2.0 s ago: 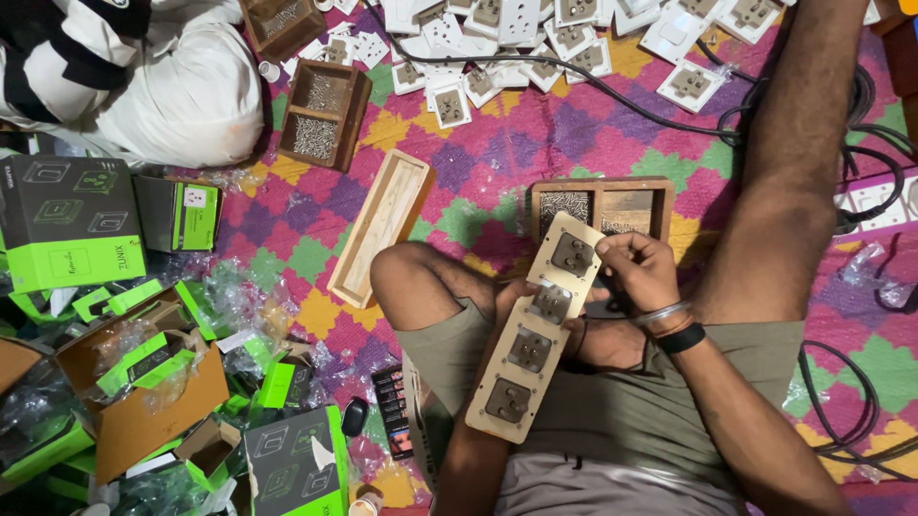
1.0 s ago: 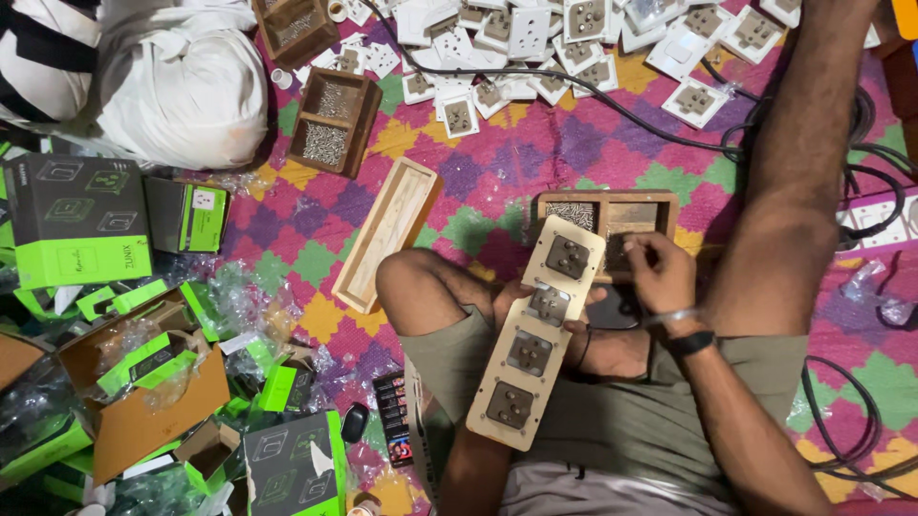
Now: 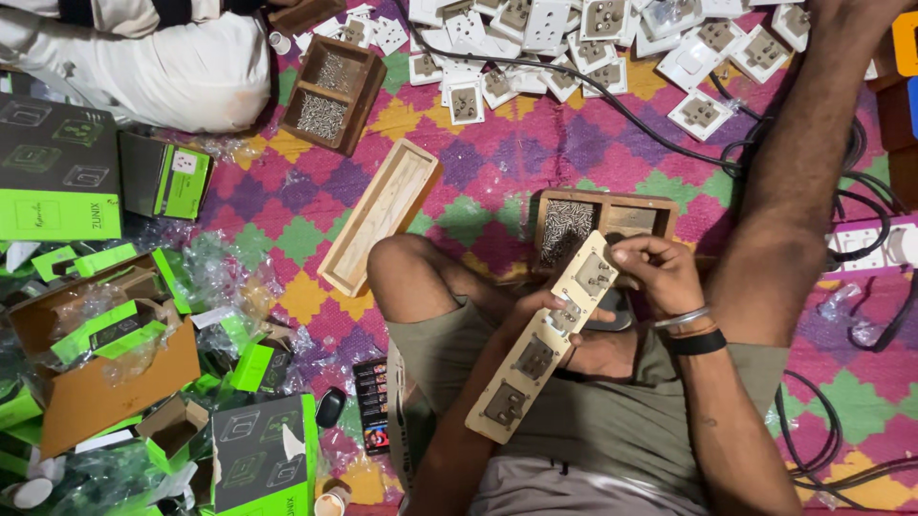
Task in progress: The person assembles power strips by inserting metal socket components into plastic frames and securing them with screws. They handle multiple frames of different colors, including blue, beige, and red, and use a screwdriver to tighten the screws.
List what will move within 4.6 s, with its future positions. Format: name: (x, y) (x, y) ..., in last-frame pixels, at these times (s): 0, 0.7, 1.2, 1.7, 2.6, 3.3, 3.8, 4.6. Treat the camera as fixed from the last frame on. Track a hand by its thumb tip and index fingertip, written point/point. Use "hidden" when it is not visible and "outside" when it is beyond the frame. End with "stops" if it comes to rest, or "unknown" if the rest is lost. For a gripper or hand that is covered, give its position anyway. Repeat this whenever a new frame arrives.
four-socket faceplate, light blue with beige back: (546, 335) (549, 338) (549, 339) (551, 341) (551, 343) (567, 320) (545, 300) (556, 300)
left hand: (558, 301)/(598, 290) (568, 305)/(603, 287) (569, 307)/(597, 270) (572, 312)/(599, 269) (563, 307)/(601, 279) (550, 310)/(607, 300) (523, 294)/(580, 278) (534, 295)/(586, 271)
right hand: (620, 254)/(617, 250) (608, 252)/(607, 249) (607, 255)/(607, 254) (617, 245)/(624, 253) (623, 252)/(624, 247) (640, 232)/(635, 240) (626, 261)/(634, 255) (631, 256)/(634, 257)

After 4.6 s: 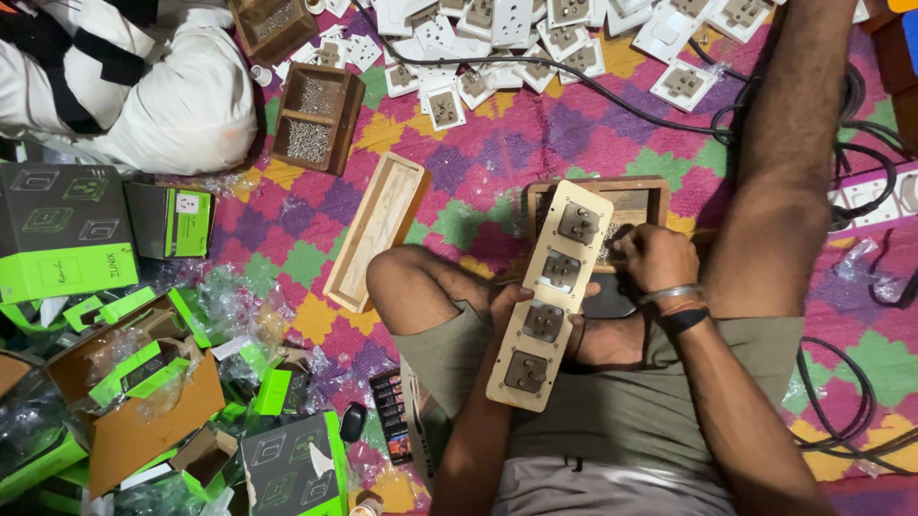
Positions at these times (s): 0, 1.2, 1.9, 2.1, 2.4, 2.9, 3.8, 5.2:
four-socket faceplate, light blue with beige back: (551, 295) (551, 299) (546, 300) (548, 300) (548, 300) (545, 298) (546, 297) (572, 321)
left hand: (528, 293)/(579, 263) (527, 287)/(581, 266) (520, 280)/(569, 254) (522, 284)/(577, 261) (523, 286)/(577, 262) (517, 280)/(571, 262) (524, 280)/(568, 255) (569, 318)/(591, 258)
right hand: (625, 242)/(628, 243) (600, 249)/(596, 251) (591, 254)/(596, 240) (590, 251)/(594, 240) (589, 251)/(597, 246) (592, 271)/(590, 239) (610, 255)/(613, 251) (613, 264)/(610, 252)

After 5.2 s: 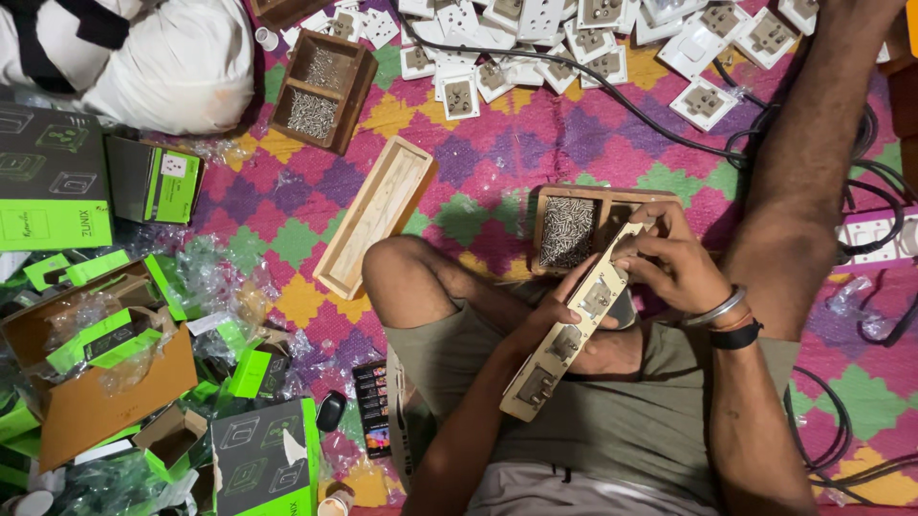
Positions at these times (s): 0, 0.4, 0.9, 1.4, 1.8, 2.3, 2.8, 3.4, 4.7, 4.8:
four-socket faceplate, light blue with beige back: (575, 320) (576, 319) (575, 316) (579, 318) (577, 317) (527, 272) (376, 195) (390, 136) outside outside
long wooden power strip box: (376, 216) (376, 216) (376, 216) (376, 216) (376, 216) (376, 216) (395, 208) (405, 154) outside outside
left hand: (573, 317)/(597, 258) (575, 314)/(598, 258) (572, 313)/(595, 255) (575, 316)/(607, 261) (575, 314)/(607, 258) (541, 307)/(545, 227) (389, 239)/(387, 172) (377, 203)/(342, 147) (430, 176)/(406, 158) (450, 186)/(428, 161)
right hand: (621, 266)/(620, 253) (620, 267)/(616, 253) (613, 265)/(618, 255) (631, 249)/(646, 240) (626, 260)/(646, 248) (694, 218)/(695, 229) (663, 222)/(664, 224) (654, 229)/(657, 223) outside outside

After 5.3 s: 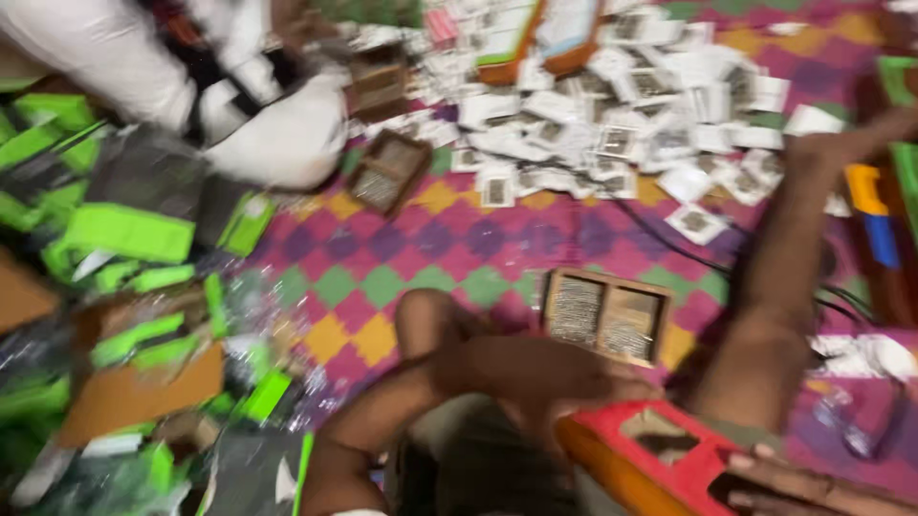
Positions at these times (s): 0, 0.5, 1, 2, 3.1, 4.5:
red plastic faceplate: (667, 456) (386, 232) (419, 229) (560, 303) (610, 247) (608, 252)
long wooden power strip box: (620, 473) (400, 249) stops
left hand: (576, 480)/(655, 384) (404, 286)/(363, 231) (432, 275)/(395, 228) (480, 235)/(508, 223) (531, 270)/(552, 263) (546, 280)/(546, 255)
right hand: (773, 77)/(820, 61) (636, 341)/(653, 299) (620, 339)/(623, 309) (574, 143)/(578, 125) (603, 280)/(611, 270) (588, 304)/(585, 304)

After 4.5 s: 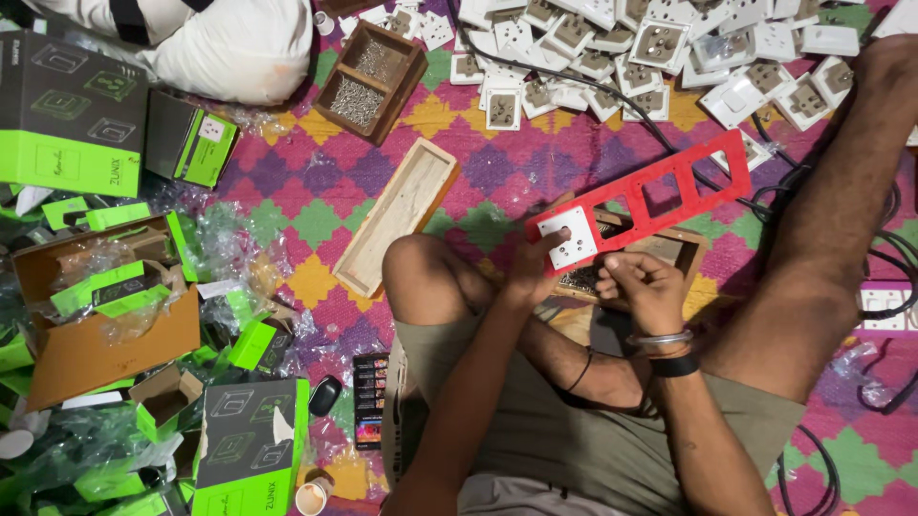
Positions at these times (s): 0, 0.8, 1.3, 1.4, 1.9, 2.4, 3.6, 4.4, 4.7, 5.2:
red plastic faceplate: (640, 202) (650, 207) (648, 197) (644, 196) (637, 180) (610, 172) (614, 183) (651, 199) (628, 187) (616, 184)
white square socket: (567, 238) (580, 239) (583, 228) (583, 226) (572, 215) (558, 208) (559, 218) (585, 236) (564, 230) (557, 226)
left hand: (566, 235)/(566, 204) (579, 238)/(581, 207) (598, 239)/(588, 208) (589, 230)/(589, 196) (574, 215)/(576, 193) (553, 198)/(552, 167) (560, 221)/(550, 186) (577, 232)/(582, 209) (554, 220)/(559, 198) (548, 219)/(554, 192)
right hand: (614, 263)/(609, 262) (613, 264)/(607, 257) (612, 240)/(619, 240) (608, 243)/(614, 243) (605, 235)/(616, 245) (590, 255)/(591, 245) (591, 257)/(597, 255) (579, 269)/(583, 269) (583, 263)/(603, 276) (588, 266)/(598, 265)

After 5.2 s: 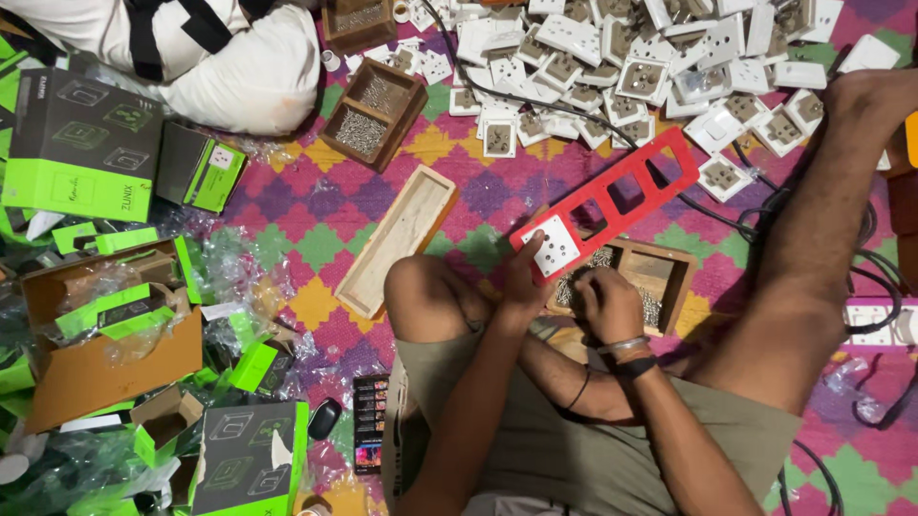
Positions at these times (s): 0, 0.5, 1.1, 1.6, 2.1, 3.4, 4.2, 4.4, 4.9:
red plastic faceplate: (605, 205) (642, 238) (658, 237) (612, 207) (638, 222) (667, 240) (705, 233) (708, 241) (694, 230)
white square socket: (549, 245) (576, 266) (581, 270) (551, 246) (556, 258) (582, 275) (610, 270) (618, 281) (629, 290)
left hand: (540, 238)/(546, 212) (573, 258)/(581, 232) (575, 265)/(585, 239) (535, 241)/(550, 227) (524, 236)/(557, 221) (533, 245)/(572, 232) (590, 286)/(584, 239) (615, 321)/(640, 280) (607, 314)/(629, 267)
right hand: (581, 284)/(590, 283) (618, 263)/(613, 255) (609, 259)/(622, 272) (573, 294)/(576, 285) (608, 277)/(607, 264) (660, 265)/(648, 264) (691, 259)/(680, 265) (693, 257)/(684, 267) (681, 234)/(678, 253)

